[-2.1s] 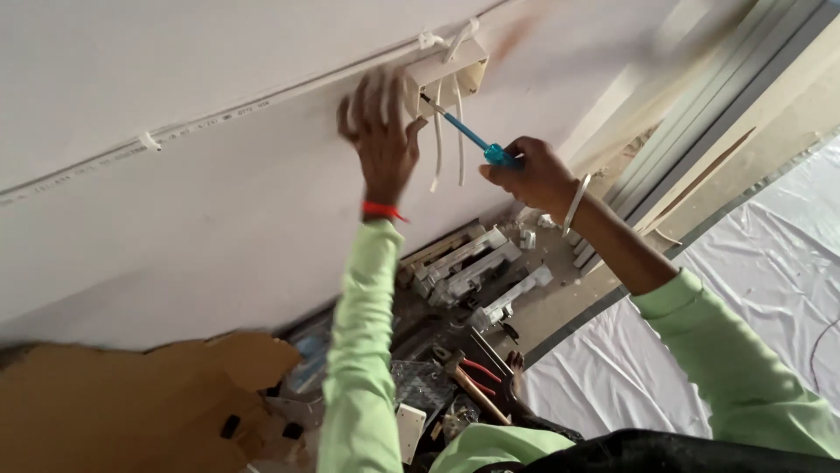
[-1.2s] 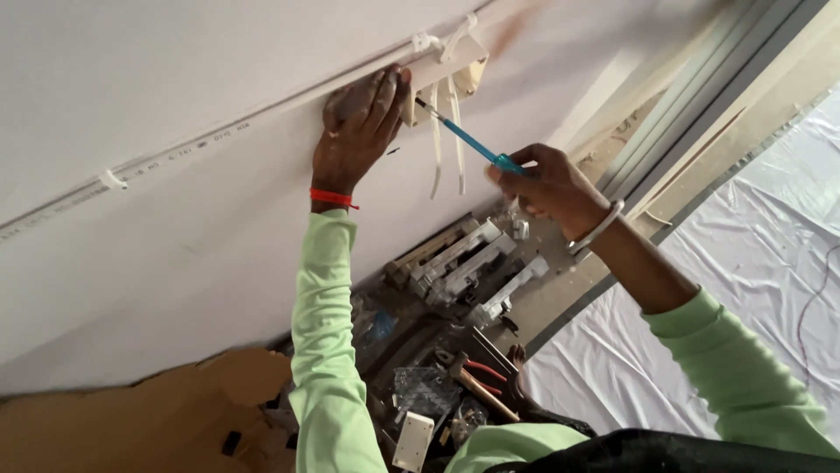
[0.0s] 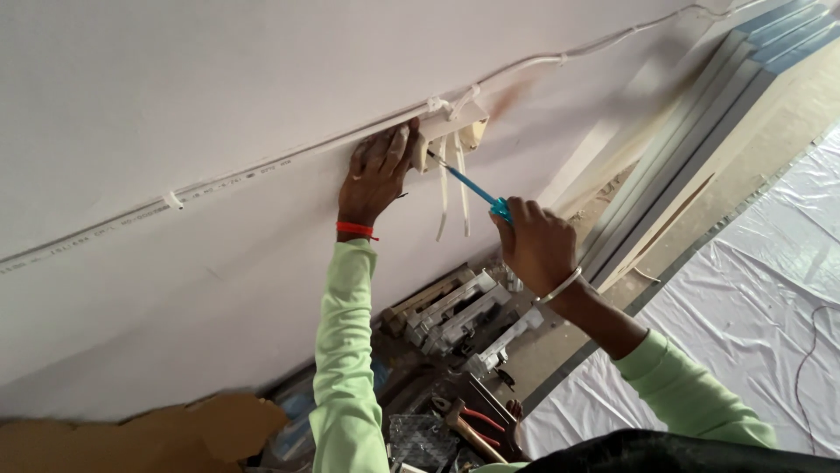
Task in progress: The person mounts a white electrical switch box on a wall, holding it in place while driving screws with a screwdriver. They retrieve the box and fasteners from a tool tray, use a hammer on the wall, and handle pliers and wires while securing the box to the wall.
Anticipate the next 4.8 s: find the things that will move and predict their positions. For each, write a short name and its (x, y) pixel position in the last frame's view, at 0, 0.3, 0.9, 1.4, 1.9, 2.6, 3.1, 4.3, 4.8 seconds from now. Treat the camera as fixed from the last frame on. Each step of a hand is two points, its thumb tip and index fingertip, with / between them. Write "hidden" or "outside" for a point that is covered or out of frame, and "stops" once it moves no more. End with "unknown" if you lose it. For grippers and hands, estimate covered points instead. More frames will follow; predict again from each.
blue screwdriver: (483, 194) (480, 196) (481, 210) (467, 209) (468, 196) (473, 204) (465, 210) (466, 173) (466, 182)
right hand: (493, 217)/(509, 214) (488, 215)/(493, 231) (489, 223)/(497, 219) (486, 222)/(485, 232) (487, 217)/(476, 239) (480, 233)/(496, 220) (480, 222)/(483, 220) (465, 149)/(485, 95) (449, 150)/(479, 102)

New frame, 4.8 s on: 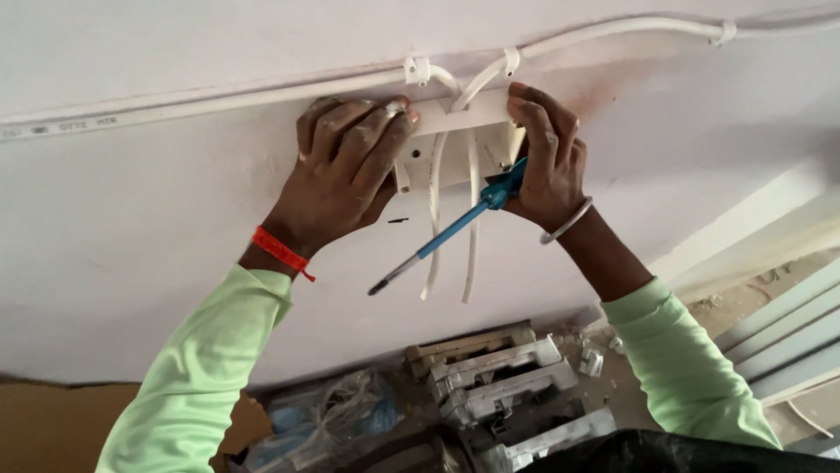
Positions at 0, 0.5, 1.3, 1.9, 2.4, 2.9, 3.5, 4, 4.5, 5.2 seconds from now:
blue screwdriver: (463, 221) (453, 224) (537, 285) (448, 273) (432, 267) (429, 269) (442, 283) (436, 278) (419, 283) (476, 310)
white electrical switch box: (459, 139) (460, 146) (463, 137) (446, 143) (441, 145) (438, 152) (433, 172) (427, 171) (424, 171) (435, 169)
left hand: (384, 155)/(410, 114) (409, 160)/(412, 113) (391, 144)/(393, 110) (385, 149)/(386, 105) (380, 153)/(392, 112) (381, 162)/(384, 124) (379, 176)/(388, 133) (369, 174)/(382, 137) (369, 180)/(376, 141) (370, 181)/(375, 147)
right hand: (457, 164)/(517, 98) (456, 163)/(520, 108) (559, 345)/(575, 317) (466, 333)/(484, 300) (452, 325)/(462, 287) (418, 329)/(458, 306) (448, 313)/(473, 315) (437, 318)/(470, 316) (418, 332)/(453, 319) (473, 378)/(490, 356)

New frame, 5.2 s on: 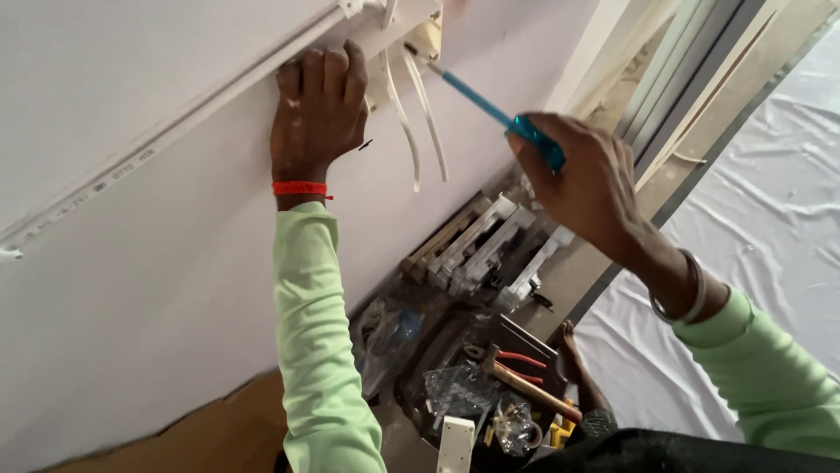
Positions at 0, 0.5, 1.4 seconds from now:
blue screwdriver: (490, 109) (497, 89) (494, 58)
white electrical switch box: (398, 42) (399, 56) (401, 59)
right hand: (515, 151)/(516, 139) (516, 118)/(525, 101) (510, 79)/(528, 68)

